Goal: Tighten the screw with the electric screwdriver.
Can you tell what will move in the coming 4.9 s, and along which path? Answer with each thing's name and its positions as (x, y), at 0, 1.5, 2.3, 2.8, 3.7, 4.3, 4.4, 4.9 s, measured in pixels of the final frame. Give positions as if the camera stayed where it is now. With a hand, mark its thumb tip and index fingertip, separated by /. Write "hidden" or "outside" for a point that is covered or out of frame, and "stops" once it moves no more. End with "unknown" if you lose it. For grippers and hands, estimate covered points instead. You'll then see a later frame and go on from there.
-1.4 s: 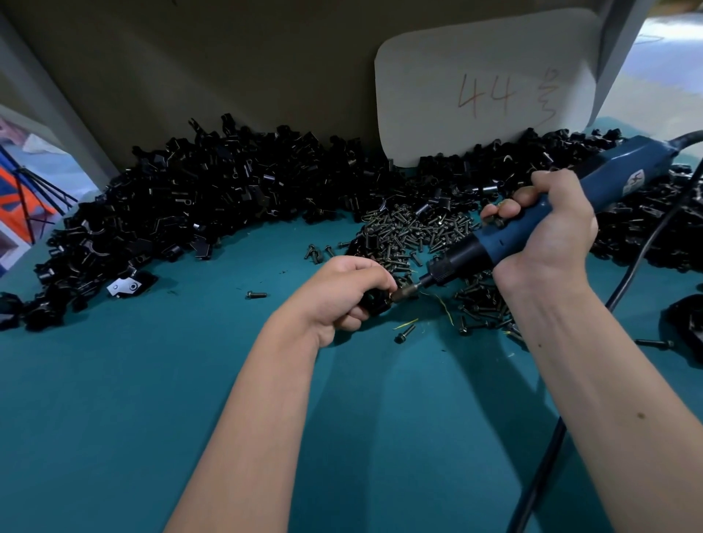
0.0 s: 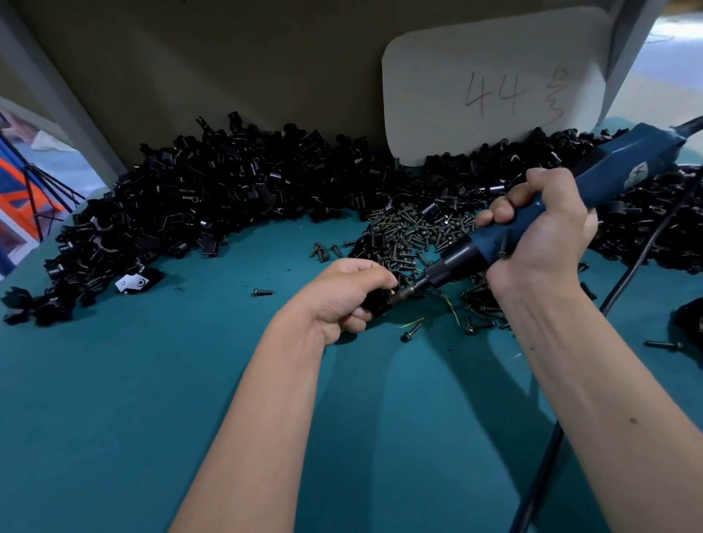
blue electric screwdriver: (538, 218) (574, 218) (536, 245) (540, 242) (534, 245) (527, 245) stops
black plastic clamp assembly: (376, 300) (340, 267) (376, 281) stops
left hand: (390, 285)/(389, 282) (369, 269)/(358, 265) (415, 290)/(393, 279) (408, 287)/(394, 280) (407, 290)/(393, 280) (401, 291)/(393, 281) (402, 290)/(392, 281) (395, 289)/(390, 279)
right hand: (518, 180)/(539, 187) (599, 147)/(597, 177) (544, 196)/(550, 216) (541, 202)/(553, 215) (533, 205)/(547, 217) (529, 207)/(545, 215) (528, 205)/(546, 215) (525, 209)/(540, 220)

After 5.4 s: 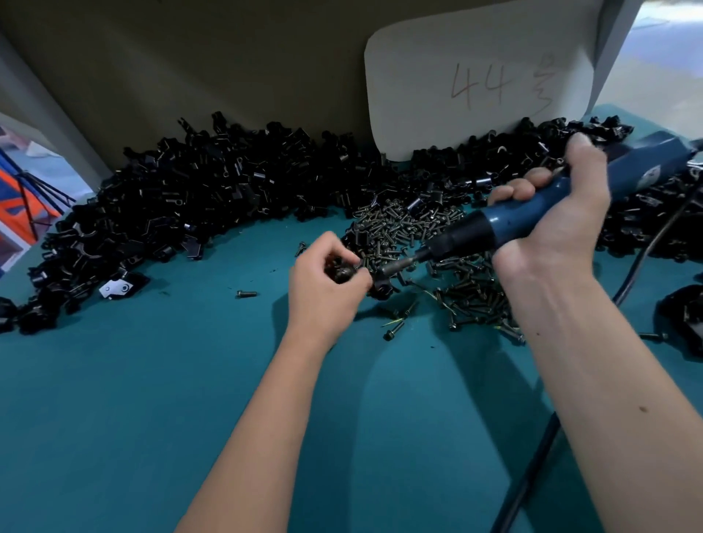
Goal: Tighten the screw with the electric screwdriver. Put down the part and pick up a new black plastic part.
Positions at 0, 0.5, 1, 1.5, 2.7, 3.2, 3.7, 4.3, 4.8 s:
blue electric screwdriver: (536, 211) (443, 234) (405, 264) (386, 285) stops
black plastic clamp assembly: (342, 270) (319, 275) (363, 259) (630, 276) hidden hidden hidden hidden hidden
black plastic clamp body: hidden hidden hidden hidden hidden (336, 236) (338, 240) (349, 240) (358, 237)
black plastic clamp cap: hidden hidden hidden hidden (549, 203) (411, 201) (390, 202) (393, 209) (388, 220)
left hand: (364, 275)/(353, 269) (317, 249)/(327, 251) (354, 239)/(376, 230) (649, 291)/(625, 243) (361, 229)/(369, 202) (348, 245)/(337, 230) (332, 236)/(343, 223) (364, 260)/(352, 215) (359, 237)/(355, 221)
right hand: (552, 137)/(551, 164) (424, 225)/(454, 203) (410, 217)/(428, 216) (614, 234)/(629, 276) (558, 203)/(555, 207) (396, 211)/(389, 194) (389, 210)/(382, 194) (388, 232)/(382, 182) (386, 243)/(380, 190)

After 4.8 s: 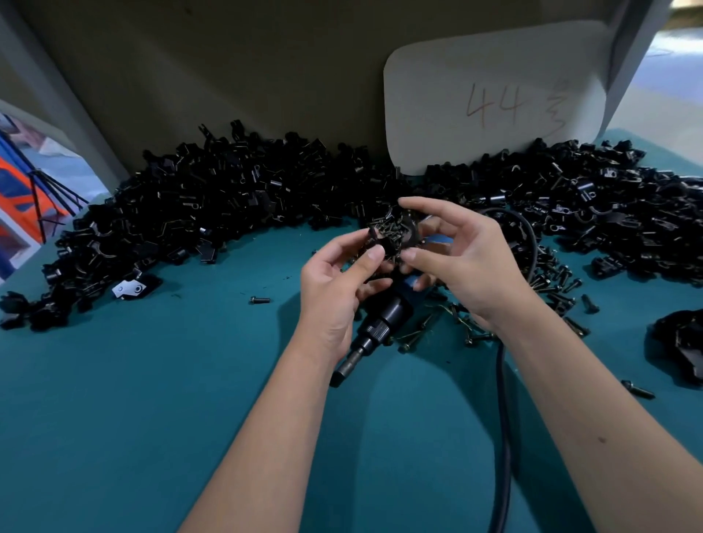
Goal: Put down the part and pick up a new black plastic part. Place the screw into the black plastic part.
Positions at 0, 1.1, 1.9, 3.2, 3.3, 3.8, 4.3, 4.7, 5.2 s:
black plastic clamp body: (377, 248) (388, 253) (337, 241) (372, 261) (374, 261) (365, 263) (391, 261) (380, 251) (431, 245)
black plastic clamp cap: (408, 233) (399, 242) (349, 221) (384, 240) (388, 240) (381, 246) (406, 244) (391, 233) (448, 228)
dark metal screw: hidden hidden hidden (420, 219) (405, 223) (388, 236) (405, 241) hidden hidden
left hand: (378, 248)/(373, 232) (394, 256)/(389, 242) (332, 225)/(336, 229) (368, 245)/(372, 241) (370, 246)/(374, 243) (363, 244)/(378, 240) (392, 245)/(404, 243) (375, 237)/(383, 237) (426, 232)/(444, 234)
right hand: (404, 256)/(401, 202) (402, 263)/(401, 239) (425, 279)/(418, 272) (426, 220)/(423, 213) (415, 225)/(413, 217) (400, 238)/(389, 232) (414, 243)/(440, 250) (503, 264)/(490, 269) (486, 266)/(464, 269)

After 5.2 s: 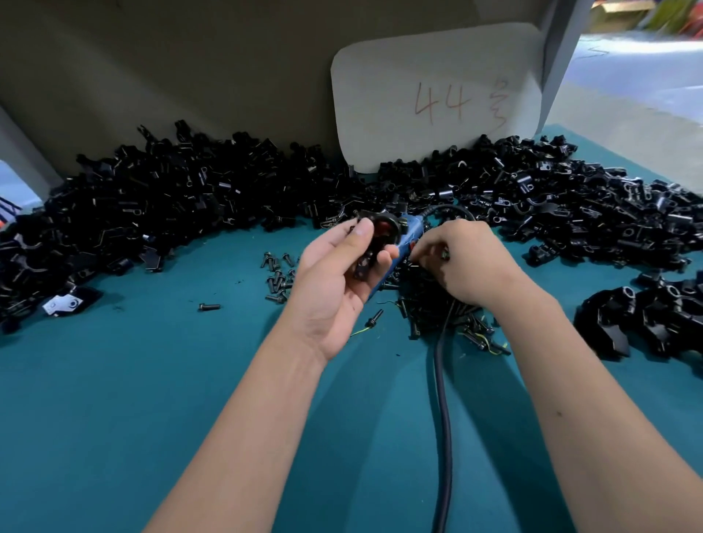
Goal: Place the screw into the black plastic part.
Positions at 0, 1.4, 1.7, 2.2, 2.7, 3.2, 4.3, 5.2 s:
black plastic clamp body: (372, 242) (369, 264) (367, 270) (369, 263) (371, 265) (374, 268) (385, 267) (378, 270)
black plastic clamp cap: (388, 224) (381, 246) (381, 228) (376, 238) (380, 244) (386, 253) (393, 253) (388, 259)
dark metal screw: (444, 253) hidden hidden hidden (393, 242) (401, 250) hidden hidden
left hand: (368, 229)/(384, 231) (364, 251)/(375, 245) (354, 252)/(377, 242) (356, 250)/(367, 248) (366, 252)/(377, 247) (368, 254)/(377, 255) (377, 262)/(383, 257) (377, 257)/(380, 255)
right hand: (433, 260)/(412, 264) (386, 243)/(382, 242) (395, 234)/(389, 225) (387, 243)/(382, 233) (388, 247)/(387, 238) (413, 239)/(408, 231) (392, 237)/(393, 232) (373, 227)/(395, 254)

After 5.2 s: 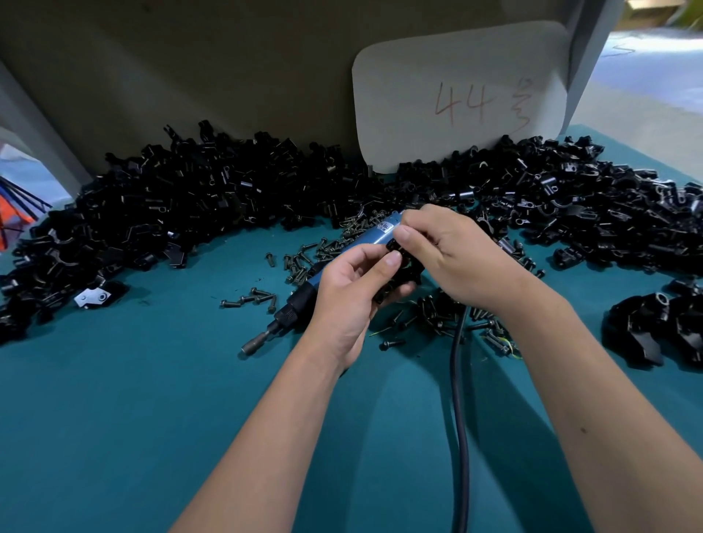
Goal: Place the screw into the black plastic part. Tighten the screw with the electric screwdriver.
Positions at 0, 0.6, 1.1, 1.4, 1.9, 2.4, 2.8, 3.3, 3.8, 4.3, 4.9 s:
blue electric screwdriver: (317, 282) (317, 282) (317, 282) (317, 282) (317, 282) (317, 282) (333, 272) (378, 241) (439, 228) (478, 229) (488, 226)
black plastic clamp body: (400, 270) (392, 270) (378, 257) (369, 251) (378, 259) (323, 237) (299, 244) (309, 252) (322, 293) (334, 309) (343, 308)
black plastic clamp cap: (410, 259) (408, 264) (394, 247) (385, 239) (389, 246) hidden hidden hidden hidden hidden hidden
left hand: (399, 257)/(402, 255) (388, 253)/(395, 257) (377, 241)/(390, 246) (367, 235)/(382, 237) (378, 226)/(384, 241) (311, 213)/(318, 235) (308, 227)/(309, 247) (304, 222)/(313, 233) (330, 273)/(326, 282) (347, 297)/(347, 301) (356, 294)/(349, 295)
right hand: (396, 227)/(417, 254) (395, 235)/(399, 243) (408, 195)/(417, 243) (391, 224)/(426, 260) (384, 210)/(422, 263) (363, 246)/(384, 279) (351, 247)/(364, 262) (404, 193)/(400, 222) (451, 173)/(456, 185) (504, 178)/(488, 199) (504, 181)/(501, 197)

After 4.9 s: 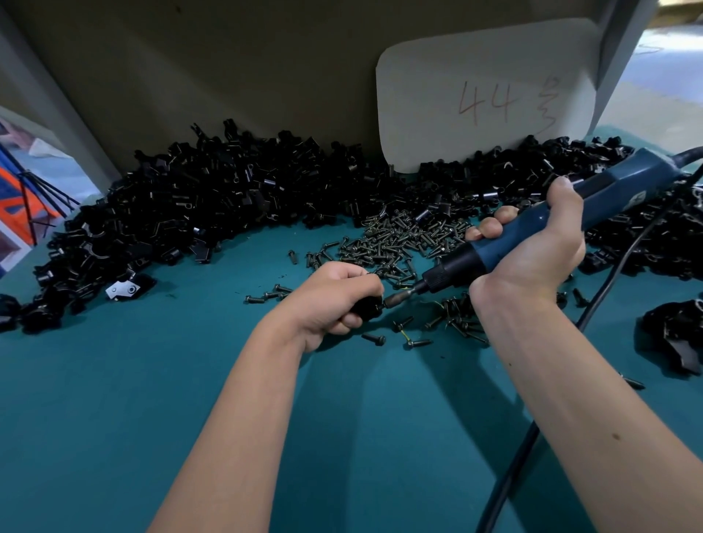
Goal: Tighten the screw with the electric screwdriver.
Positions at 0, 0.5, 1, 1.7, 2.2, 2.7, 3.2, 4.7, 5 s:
blue electric screwdriver: (533, 226) (528, 228) (529, 228) (526, 221) (534, 202) (547, 215) (540, 246) (539, 250) (534, 252)
black plastic clamp body: (367, 307) (365, 308) (363, 309) (360, 308) (362, 309) (353, 294) (371, 288) (383, 287) (382, 290)
left hand: (380, 293)/(373, 294) (378, 294)/(371, 295) (377, 291)/(380, 287) (377, 293)/(378, 290) (384, 294)/(384, 296) (366, 284)/(359, 280) (413, 302)/(389, 286) (405, 293)/(395, 283) (399, 302)/(394, 286)
right hand: (538, 181)/(532, 198) (534, 187)/(530, 204) (530, 185)/(527, 206) (528, 182)/(525, 197) (542, 158)/(521, 181) (590, 141)/(552, 179) (579, 189)/(544, 219) (568, 201)/(547, 223) (562, 201)/(544, 226)

